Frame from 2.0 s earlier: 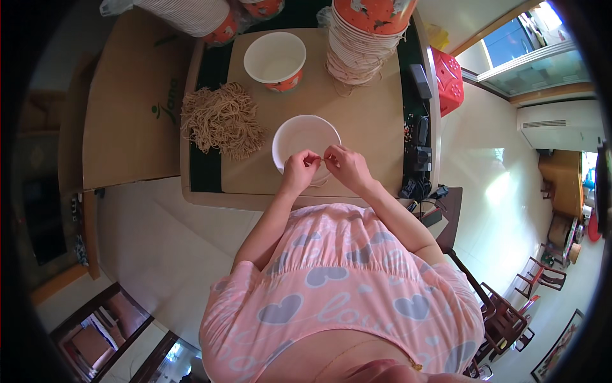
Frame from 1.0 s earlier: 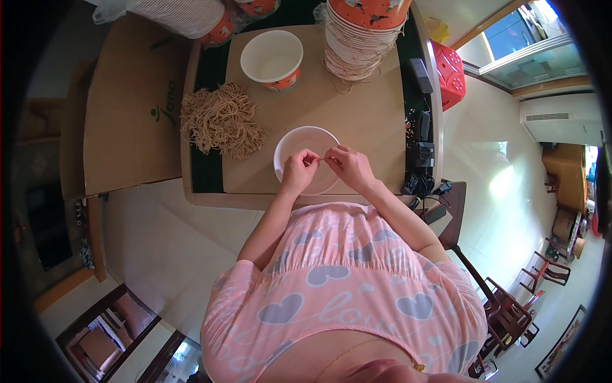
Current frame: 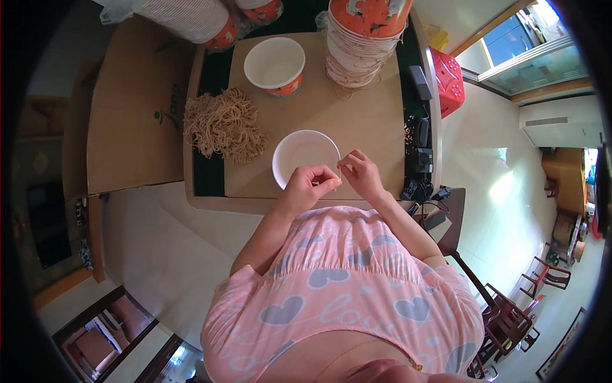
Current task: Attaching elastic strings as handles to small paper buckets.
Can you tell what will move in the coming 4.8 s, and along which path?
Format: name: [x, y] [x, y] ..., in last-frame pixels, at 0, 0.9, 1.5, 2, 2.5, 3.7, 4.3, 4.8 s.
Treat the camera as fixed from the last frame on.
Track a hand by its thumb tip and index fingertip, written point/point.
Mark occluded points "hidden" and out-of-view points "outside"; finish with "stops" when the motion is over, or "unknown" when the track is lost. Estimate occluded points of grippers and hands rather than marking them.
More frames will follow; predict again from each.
orange paper bucket with white inside: [306, 160] [332, 143] [333, 142] [319, 125] [321, 125] [316, 135] stops
tan elastic string: [339, 172] [295, 132] [301, 164] [330, 158] [340, 167] [324, 145] stops
left hand: [338, 181]/[337, 183] [286, 142]/[292, 142] [297, 171]/[300, 172] [328, 162]/[327, 155] [341, 159]/[341, 160] [314, 145]/[316, 137] [318, 146]/[321, 142] [319, 142]/[323, 132]
right hand: [342, 168]/[342, 165] [333, 122]/[328, 112] [358, 171]/[351, 172] [365, 162]/[363, 152] [344, 170]/[341, 173] [330, 152]/[334, 147] [332, 158]/[335, 154] [330, 163]/[331, 159]

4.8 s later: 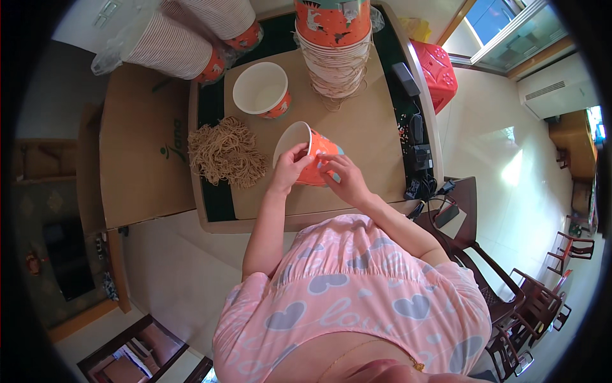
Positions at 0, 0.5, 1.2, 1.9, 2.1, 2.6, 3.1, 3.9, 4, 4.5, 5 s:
orange paper bucket with white inside: [308, 154] [315, 161] [301, 151] [300, 154] [301, 154] [307, 155] [317, 162] stops
tan elastic string: [317, 161] [316, 158] [321, 157] [322, 157] [323, 158] [337, 163] [329, 167] [331, 159] [332, 158] [335, 159] [337, 160]
left hand: [313, 157]/[315, 146] [311, 160]/[312, 152] [318, 162]/[318, 156] [324, 165]/[323, 157] [325, 164]/[325, 158] [332, 162]/[333, 162] [334, 162]/[336, 163] [340, 161]/[341, 160] [339, 161]/[340, 161] [338, 160]/[336, 162] [334, 169]/[338, 167]
right hand: [325, 175]/[325, 171] [324, 176]/[324, 171] [328, 161]/[330, 157] [329, 160]/[332, 157] [330, 161]/[332, 158] [341, 163]/[342, 160] [329, 164]/[330, 163] [337, 157]/[335, 154] [337, 157]/[337, 155] stops

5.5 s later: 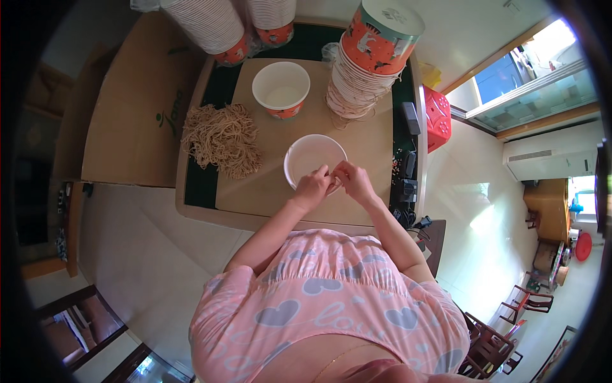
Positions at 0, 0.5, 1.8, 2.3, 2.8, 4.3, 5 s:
orange paper bucket with white inside: [316, 165] [308, 168] [308, 168] [308, 168] [307, 171] [305, 186] [303, 187]
tan elastic string: [332, 175] [333, 173] [331, 176] [329, 175] [321, 181] [318, 186] [317, 185]
left hand: [330, 184]/[333, 181] [328, 170]/[330, 175] [326, 176]/[328, 176] [325, 177]/[325, 175] [316, 183]/[318, 182] [313, 186]/[314, 187] [312, 186]/[314, 186]
right hand: [338, 171]/[337, 173] [336, 176]/[336, 174] [335, 178]/[335, 175] [333, 178]/[335, 175] [328, 185]/[328, 181] [325, 188]/[324, 184] [325, 189]/[323, 186]

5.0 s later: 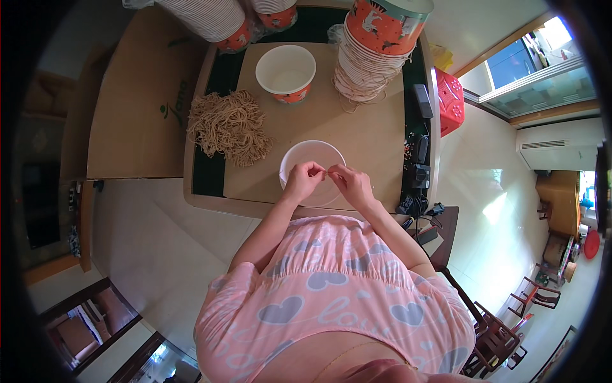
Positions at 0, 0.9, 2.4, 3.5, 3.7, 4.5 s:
orange paper bucket with white inside: [313, 172] [317, 173] [332, 84] [390, 13] stops
orange paper bucket with white inside: [286, 73] [286, 73] [286, 73] [304, 110] [334, 146] [331, 151]
tan elastic string: [326, 171] [338, 177] hidden hidden hidden hidden
left hand: [322, 172]/[323, 172] [330, 183]/[328, 186] [282, 74]/[283, 55] [314, 139]/[314, 140] [331, 177]/[331, 177] [302, 136]/[297, 131]
right hand: [334, 175]/[333, 172] [344, 177]/[346, 174] [396, 90]/[382, 61] [375, 137]/[373, 132] [365, 139]/[368, 131] [355, 130]/[359, 128]

